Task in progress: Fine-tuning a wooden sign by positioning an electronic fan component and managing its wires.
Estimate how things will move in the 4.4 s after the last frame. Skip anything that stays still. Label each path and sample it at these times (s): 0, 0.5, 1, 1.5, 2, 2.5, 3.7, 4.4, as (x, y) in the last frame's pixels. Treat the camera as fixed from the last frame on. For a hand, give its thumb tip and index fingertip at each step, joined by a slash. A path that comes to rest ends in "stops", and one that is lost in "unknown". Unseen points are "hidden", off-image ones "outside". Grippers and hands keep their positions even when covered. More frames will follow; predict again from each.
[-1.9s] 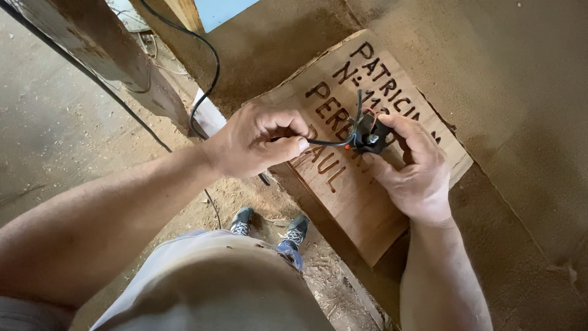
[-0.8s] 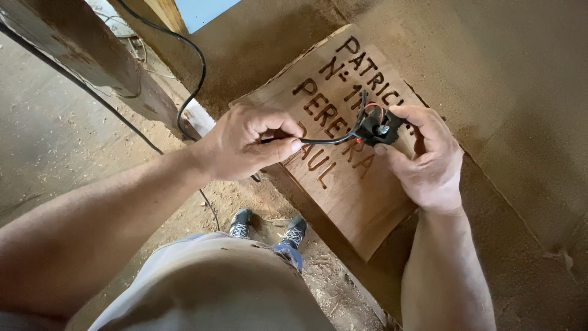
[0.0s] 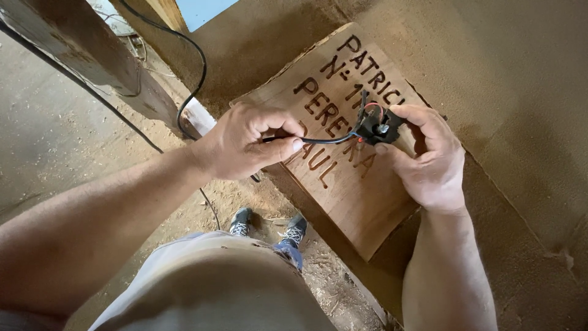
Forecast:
black wired electronic component: (379, 125) (373, 129) (374, 131) (366, 136) (367, 135) (376, 129) (382, 131) (374, 133)
right hand: (371, 143)/(392, 111) (367, 147)/(385, 114) (371, 148)/(386, 115) (364, 154)/(378, 118) (361, 151)/(379, 116) (368, 144)/(385, 112) (390, 132)/(394, 113) (370, 145)/(383, 116)

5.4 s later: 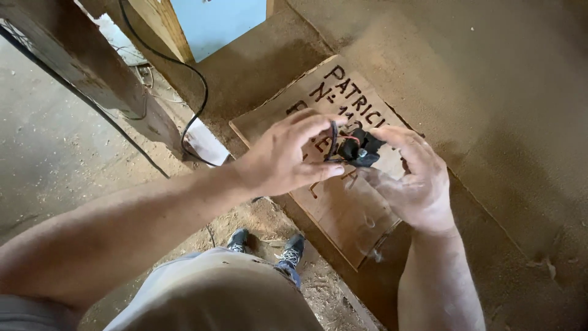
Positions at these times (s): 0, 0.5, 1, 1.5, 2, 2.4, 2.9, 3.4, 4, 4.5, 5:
left hand: (340, 170)/(338, 126) (345, 178)/(357, 119) (349, 172)/(361, 127) (359, 178)/(369, 136) (358, 174)/(368, 133) (361, 169)/(372, 127) (364, 163)/(369, 125) (366, 163)/(370, 128) (363, 163)/(371, 130) (354, 163)/(371, 127) (348, 165)/(361, 123)
right hand: (362, 169)/(374, 131) (355, 171)/(376, 136) (362, 171)/(383, 136) (372, 178)/(399, 138) (367, 175)/(391, 133) (368, 165)/(391, 127) (422, 132)/(434, 120) (433, 130)/(444, 123) (381, 169)/(386, 135) (372, 173)/(374, 138) (369, 172)/(374, 137)

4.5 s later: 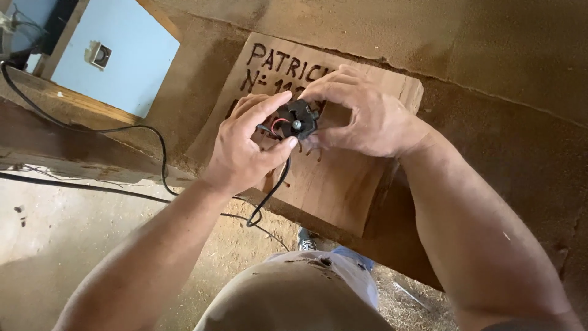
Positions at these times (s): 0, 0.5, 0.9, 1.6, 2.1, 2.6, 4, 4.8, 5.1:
black wired electronic component: (298, 120) (293, 124) (290, 122) (291, 109) (293, 108) (298, 110) (296, 114) (287, 122) (284, 127)
left hand: (293, 138)/(286, 94) (288, 143)/(273, 96) (283, 146)/(267, 101) (276, 133)/(272, 94) (284, 128)/(272, 90) (286, 132)/(280, 93) (287, 133)/(277, 97) (278, 142)/(270, 106) (272, 143)/(264, 113)
right hand: (314, 140)/(301, 101) (312, 139)/(298, 102) (310, 136)/(293, 98) (299, 133)/(288, 86) (309, 126)/(297, 85) (310, 128)/(298, 89) (307, 132)/(300, 90) (300, 138)/(288, 100) (300, 147)/(284, 105)

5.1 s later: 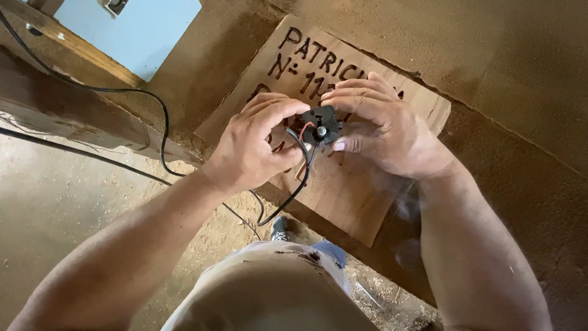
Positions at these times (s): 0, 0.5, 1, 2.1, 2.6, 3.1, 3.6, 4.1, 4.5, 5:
black wired electronic component: (321, 126) (323, 122) (324, 126) (326, 128) (326, 136) (346, 126) (355, 124) (352, 127) (349, 130) (342, 137)
left hand: (302, 140)/(303, 107) (304, 141)/(305, 103) (307, 145)/(305, 108) (311, 147)/(309, 110) (308, 153)/(309, 118) (322, 147)/(327, 108) (327, 142)/(336, 104) (332, 144)/(334, 108) (328, 145)/(332, 112) (320, 151)/(326, 120)
right hand: (336, 150)/(327, 103) (340, 138)/(331, 99) (343, 145)/(328, 106) (343, 148)/(329, 106) (344, 155)/(328, 113) (366, 146)/(349, 104) (376, 147)/(359, 105) (376, 148)/(359, 105) (370, 152)/(355, 108) (362, 159)/(346, 116)

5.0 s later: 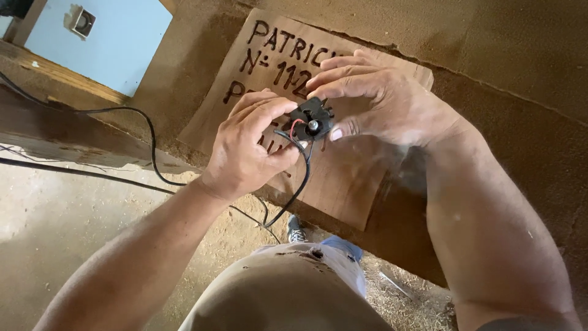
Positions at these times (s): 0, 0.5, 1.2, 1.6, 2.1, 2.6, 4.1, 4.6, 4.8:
black wired electronic component: (311, 120) (307, 126) (316, 116) (324, 109) (325, 117) (323, 127) (326, 109) (327, 116) (325, 120)
left hand: (295, 138)/(293, 105) (289, 145)/(287, 110) (304, 137)/(294, 101) (306, 129)/(302, 94) (305, 136)/(305, 101) (307, 142)/(307, 110) (309, 131)/(305, 93) (311, 137)/(307, 99) (307, 138)/(306, 104)
right hand: (333, 139)/(311, 98) (330, 144)/(307, 105) (337, 137)/(315, 93) (345, 130)/(323, 88) (347, 135)/(324, 95) (348, 143)/(326, 107) (345, 129)/(325, 84) (348, 133)/(326, 95) (347, 136)/(328, 98)

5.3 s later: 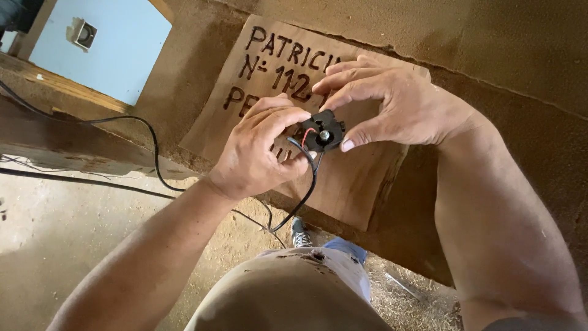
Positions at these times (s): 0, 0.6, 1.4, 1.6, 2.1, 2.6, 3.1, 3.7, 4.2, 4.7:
black wired electronic component: (322, 131) (319, 122) (318, 122) (316, 122) (316, 126) (318, 118) (323, 114) (320, 116) (323, 120) (322, 125)
left hand: (307, 148)/(306, 115) (303, 137)/(300, 106) (304, 138)/(299, 109) (300, 136)/(299, 108) (299, 143)/(296, 116) (305, 137)/(298, 106) (308, 132)/(302, 102) (307, 134)/(300, 105) (310, 140)/(302, 110) (307, 143)/(301, 114)
right hand: (346, 145)/(326, 113) (343, 135)/(319, 98) (342, 136)/(318, 98) (335, 141)/(316, 102) (341, 136)/(312, 107) (342, 130)/(319, 90) (346, 128)/(324, 89) (342, 129)/(323, 91) (346, 131)/(325, 95) (346, 136)/(321, 104)

